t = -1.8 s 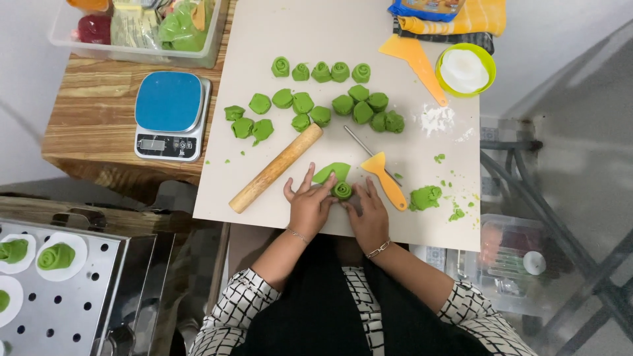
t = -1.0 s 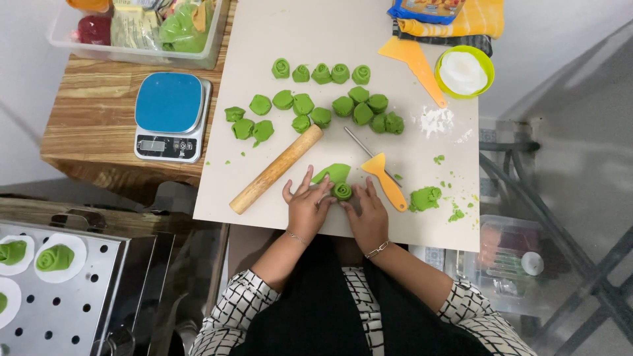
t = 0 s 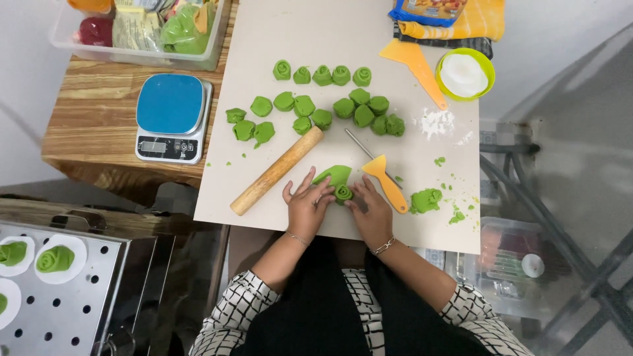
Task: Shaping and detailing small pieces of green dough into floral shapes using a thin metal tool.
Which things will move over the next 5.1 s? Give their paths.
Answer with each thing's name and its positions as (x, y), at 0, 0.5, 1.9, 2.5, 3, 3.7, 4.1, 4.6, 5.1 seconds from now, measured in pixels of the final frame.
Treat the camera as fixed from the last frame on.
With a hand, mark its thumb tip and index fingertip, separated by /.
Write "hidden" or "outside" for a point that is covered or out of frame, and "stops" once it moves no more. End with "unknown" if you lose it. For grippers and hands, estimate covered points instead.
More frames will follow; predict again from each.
thin metal rod: (370, 155) (370, 155) (370, 155) (367, 151) (374, 144) (385, 176) stops
small orange scraper: (386, 182) (386, 182) (384, 175) (375, 160) stops
left hand: (332, 196)/(330, 179) (337, 198)/(333, 173) (337, 196)/(331, 191) (342, 205)/(333, 191) (322, 190)/(325, 185) (337, 200)/(336, 186) stops
right hand: (345, 202)/(356, 184) (341, 205)/(352, 179) (381, 185)/(379, 176) (366, 153)/(371, 150) (372, 142)/(374, 147) (371, 181)/(375, 176) stops

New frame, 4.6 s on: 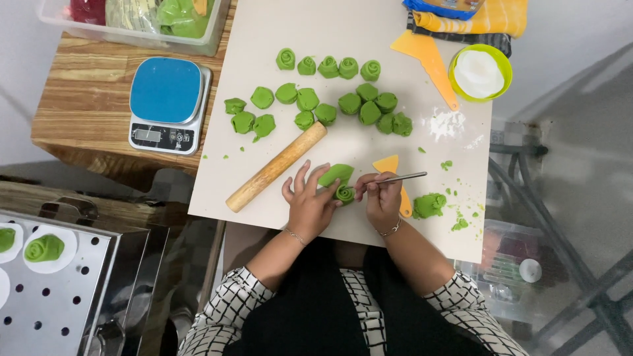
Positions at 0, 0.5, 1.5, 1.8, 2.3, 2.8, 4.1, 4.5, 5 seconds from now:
thin metal rod: (390, 180) (391, 181) (366, 201) stops
small orange scraper: (396, 179) (396, 179) (387, 174) (396, 184) (378, 186) (386, 180) (341, 158) (327, 162) (329, 166)
left hand: (340, 201)/(339, 184) (341, 201)/(339, 184) (324, 196)/(330, 187) (325, 195)/(329, 184) (322, 196)/(325, 182) (326, 197)/(331, 184) (316, 195)/(325, 185) (311, 190)/(314, 175) (320, 186)/(313, 162)
right hand: (373, 183)/(376, 179) (376, 183)/(379, 178) (391, 184)/(383, 176) (393, 199)/(405, 186) (384, 197)/(385, 180) (398, 187)/(395, 178) (348, 144)/(345, 151) (332, 150)/(327, 157) (327, 153)/(328, 160)

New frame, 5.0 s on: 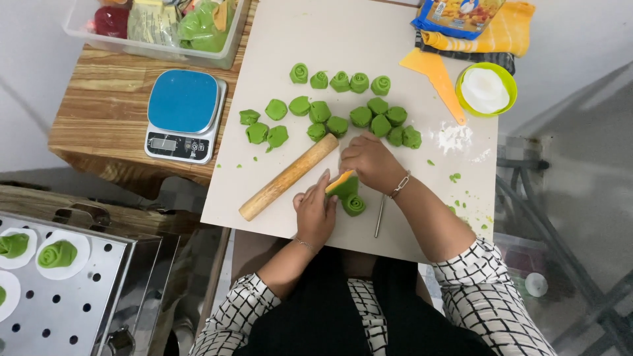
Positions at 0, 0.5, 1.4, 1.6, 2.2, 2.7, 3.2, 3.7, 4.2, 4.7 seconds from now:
small orange scraper: (344, 178) (375, 167) (416, 196) stops
left hand: (334, 197)/(328, 173) (338, 195)/(337, 182) (339, 197)/(343, 186) (342, 197)/(342, 185) (345, 191)/(348, 188) (348, 188)/(351, 187) (347, 189)/(350, 185) (345, 191)/(349, 184) (340, 201)/(348, 191) (346, 205)/(347, 202)
right hand: (341, 165)/(342, 172) (388, 168)/(385, 167) (358, 185)/(349, 172) (355, 184)/(349, 176) (361, 185)/(358, 185) (360, 185)/(358, 182) (365, 189)/(360, 185) (369, 196)/(361, 192) (371, 203)/(367, 198) (376, 210)/(372, 203)

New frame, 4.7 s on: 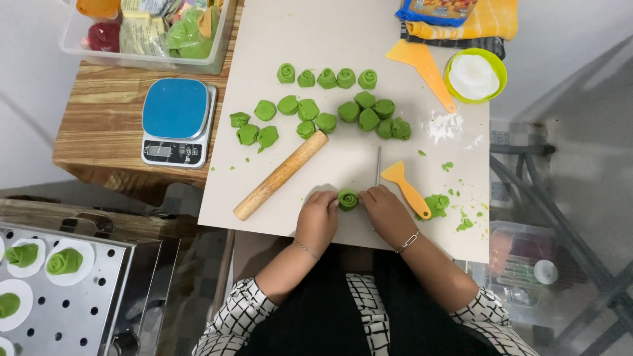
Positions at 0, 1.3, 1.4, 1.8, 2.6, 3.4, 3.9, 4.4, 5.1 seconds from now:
left hand: (335, 200)/(336, 197) (340, 212)/(339, 212) (341, 212)/(340, 211) (345, 210)/(334, 203) (348, 209)/(342, 188) (341, 207)/(343, 188) stops
right hand: (366, 204)/(362, 197) (366, 214)/(364, 212) (366, 213)/(363, 213) (365, 216)/(360, 213) (358, 218)/(356, 216) (368, 198)/(357, 190) (360, 204)/(360, 198) (353, 206)/(355, 190) (349, 209)/(350, 189)

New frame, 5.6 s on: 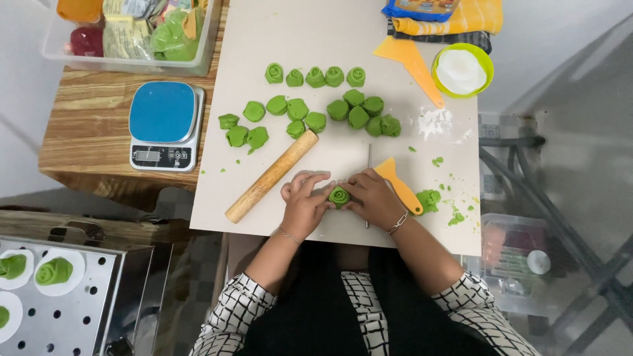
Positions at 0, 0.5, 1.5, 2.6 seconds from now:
right hand: (342, 208)/(341, 186) (339, 212)/(340, 184) (350, 197)/(346, 191) (342, 206)/(340, 186)

